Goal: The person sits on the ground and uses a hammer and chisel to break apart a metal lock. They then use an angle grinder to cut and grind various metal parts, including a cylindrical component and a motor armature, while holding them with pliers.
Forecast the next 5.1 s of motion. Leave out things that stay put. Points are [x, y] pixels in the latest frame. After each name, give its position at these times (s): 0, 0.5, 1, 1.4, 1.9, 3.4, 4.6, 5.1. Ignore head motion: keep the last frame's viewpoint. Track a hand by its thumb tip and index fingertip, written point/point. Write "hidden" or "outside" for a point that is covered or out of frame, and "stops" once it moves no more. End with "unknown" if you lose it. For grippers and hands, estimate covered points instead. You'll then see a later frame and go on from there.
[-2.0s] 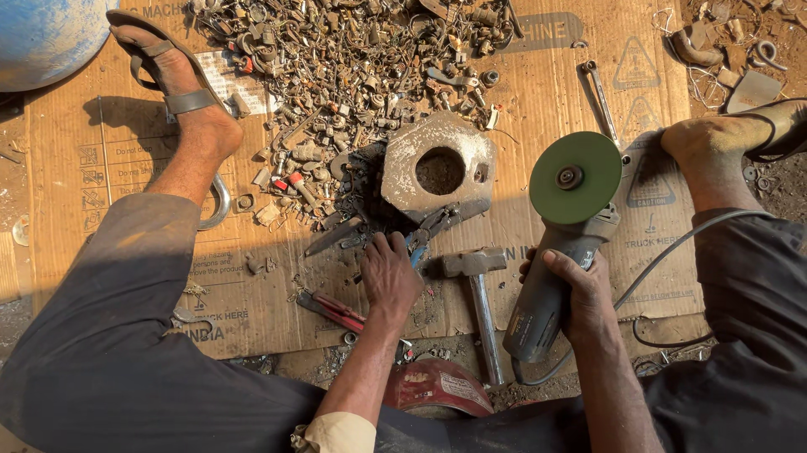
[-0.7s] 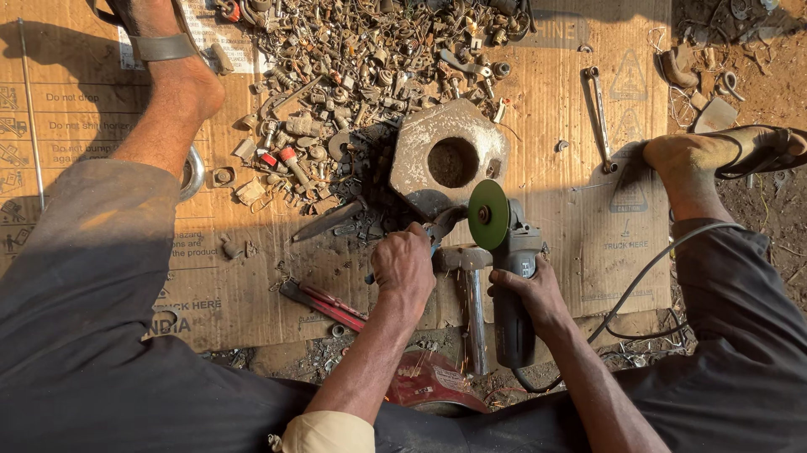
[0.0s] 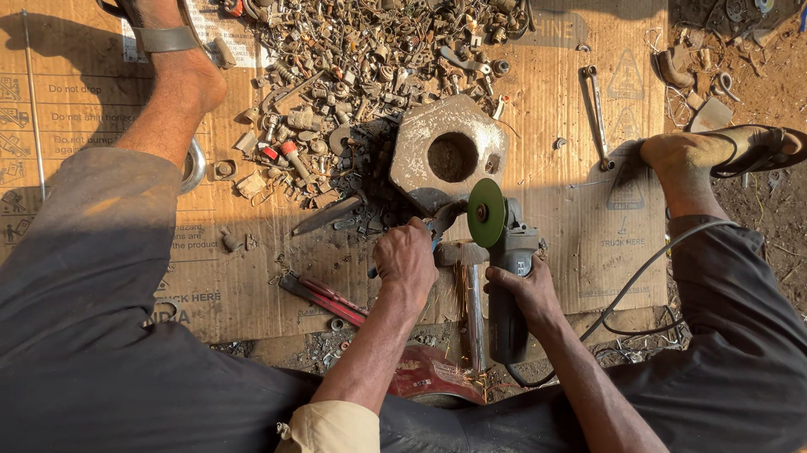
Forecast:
angle grinder with green disc: [508, 264] [509, 266] [563, 244] [625, 253] [656, 268] [596, 250] [565, 248] [562, 246]
blue-handled pliers: [432, 226] [434, 226] [412, 244] [451, 268] [493, 190] [368, 237] [403, 217] [405, 215]
left hand: [416, 254]/[404, 237] [418, 253]/[406, 235] [391, 273]/[386, 251] [437, 289]/[436, 273] [488, 203]/[479, 189] [383, 269]/[384, 250] [376, 257]/[387, 206] [376, 257]/[384, 204]
right hand: [490, 273]/[503, 262] [490, 276]/[504, 264] [552, 249]/[546, 242] [620, 255]/[595, 243] [650, 276]/[622, 253] [585, 256]/[566, 243] [554, 259]/[542, 245] [551, 261]/[539, 246]

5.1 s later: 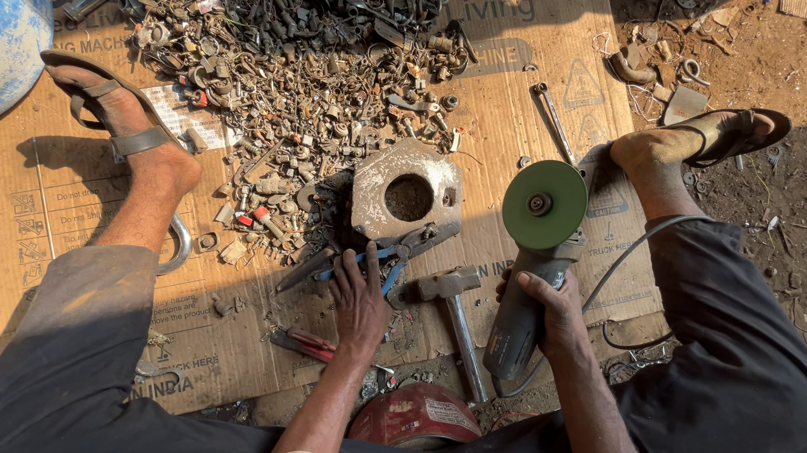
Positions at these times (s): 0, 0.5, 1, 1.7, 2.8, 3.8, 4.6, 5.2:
angle grinder with green disc: [536, 264] [531, 266] [525, 265] [513, 280] [509, 279] [510, 273] stops
blue-handled pliers: [390, 252] [389, 252] [400, 256] [421, 257] [428, 256] [414, 245] [417, 242] [428, 246]
small cylindrical metal part: [430, 229] [430, 229] [434, 230] [441, 233] [443, 232] [443, 225] [451, 224] [449, 219]
left hand: [369, 297]/[366, 245] [367, 287]/[367, 244] [371, 281]/[373, 255] [409, 300]/[390, 266] [415, 294]/[395, 265] [391, 285]/[388, 244] [386, 258]/[392, 234] [412, 278]/[397, 254]
right hand: [523, 282]/[518, 266] [516, 281]/[515, 267] [510, 279]/[512, 265] [495, 294]/[513, 275] [489, 292]/[508, 275] [492, 287]/[510, 268] [491, 286]/[508, 270] [482, 285]/[506, 266]

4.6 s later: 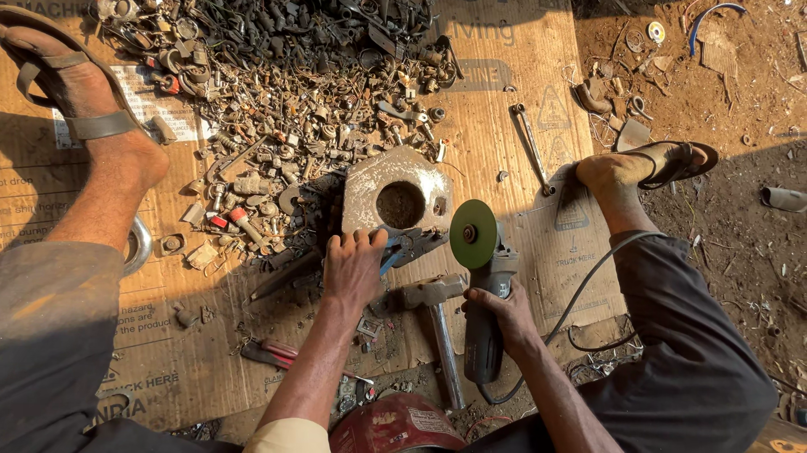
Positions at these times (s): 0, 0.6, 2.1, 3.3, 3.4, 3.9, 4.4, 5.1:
angle grinder with green disc: [487, 284] [480, 282] [484, 279] [486, 277] [486, 277] [489, 273] [497, 269] [496, 264]
blue-handled pliers: [396, 250] [406, 254] [410, 251] [410, 249] [411, 249] [410, 247] [388, 256] [375, 245]
left hand: [363, 266]/[372, 242] [389, 287]/[375, 262] [403, 288]/[381, 260] [402, 284]/[385, 240] [400, 283]/[384, 242] [397, 282]/[384, 246] [367, 288]/[359, 261] [355, 264]/[358, 226]
right hand: [472, 295]/[484, 279] [461, 294]/[480, 275] [467, 292]/[481, 273] [468, 290]/[483, 274] [468, 290]/[484, 273] [471, 287]/[485, 272] [483, 279]/[491, 267] [483, 272]/[483, 261]

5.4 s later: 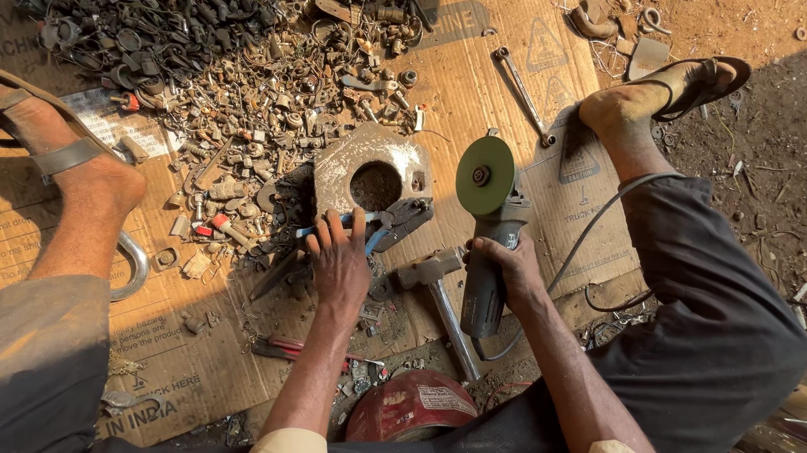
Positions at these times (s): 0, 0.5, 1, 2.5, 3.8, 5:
angle grinder with green disc: [493, 232] [489, 233] [488, 234] [485, 254] [486, 250] [487, 240]
blue-handled pliers: [375, 224] [379, 225] [381, 225] [391, 237] stops
left hand: [354, 247]/[355, 208] [353, 236]/[356, 208] [356, 244]/[357, 224] [382, 272]/[372, 246] [388, 267]/[373, 242] [394, 264]/[377, 237]
right hand: [478, 244]/[482, 232] [474, 245]/[483, 232] [472, 246]/[485, 231] [466, 271]/[484, 250] [465, 267]/[484, 245] [466, 258]/[488, 237]

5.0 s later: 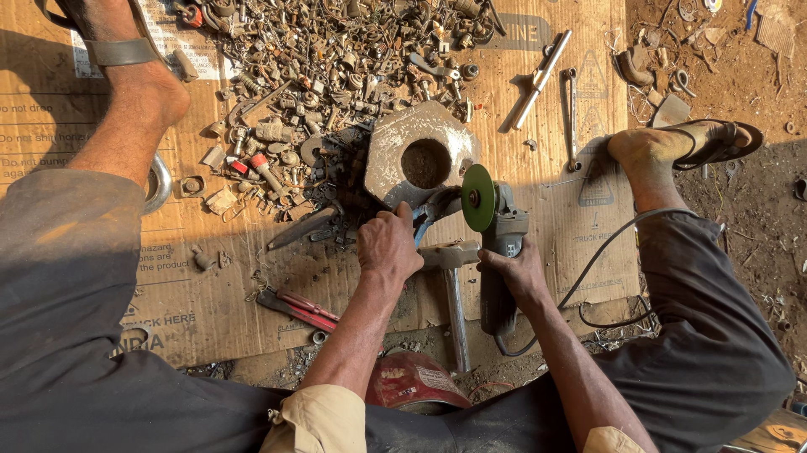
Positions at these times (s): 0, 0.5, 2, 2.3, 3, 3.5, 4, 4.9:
angle grinder with green disc: [499, 244] [500, 244] [500, 244] [516, 240] [538, 225] [535, 228] [493, 215] [539, 199]
blue-handled pliers: [420, 219] [420, 219] [411, 208] [402, 206] [369, 276] stops
left hand: [405, 248]/[395, 218] [404, 248]/[394, 214] [383, 245]/[393, 194] [368, 242]/[375, 199] [473, 316]/[486, 270] [497, 329]/[498, 270] [486, 312]/[462, 278] [468, 310]/[459, 293]
right hand: [479, 256]/[499, 242] [482, 257]/[499, 239] [484, 254]/[500, 238] [502, 247]/[506, 240] [531, 227]/[514, 227] [528, 229]/[507, 229] [472, 239]/[480, 226] [517, 211]/[528, 206]

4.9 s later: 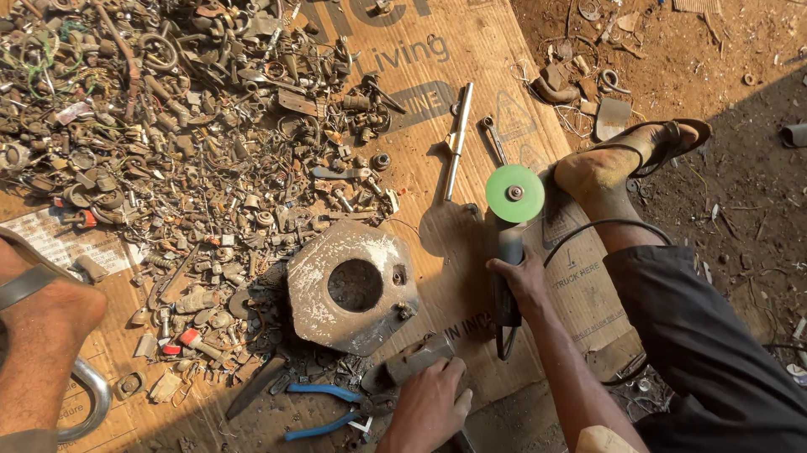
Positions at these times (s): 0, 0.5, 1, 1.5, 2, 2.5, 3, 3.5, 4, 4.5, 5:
angle grinder with green disc: [511, 242] [494, 241] [493, 231] [484, 229] [492, 214] [510, 226] [486, 230] [510, 219] [513, 224] [503, 232] [506, 233]
left hand: [468, 400]/[454, 380] [467, 412]/[455, 390] [455, 413]/[443, 386] [428, 449]/[418, 405] outside/[399, 445] outside/[399, 446] [449, 421]/[441, 384] [487, 312]/[501, 275] [497, 321]/[506, 283] [494, 322]/[492, 266] [434, 251]/[434, 240]
right hand: [492, 262]/[503, 250] [475, 267]/[506, 243] [472, 272]/[505, 249] [473, 255]/[486, 250] [482, 242]/[508, 216] [495, 247]/[504, 238] [484, 239]/[476, 246] [502, 238]/[488, 237] [502, 245]/[489, 246] [494, 244]/[475, 245] [500, 246]/[477, 247]

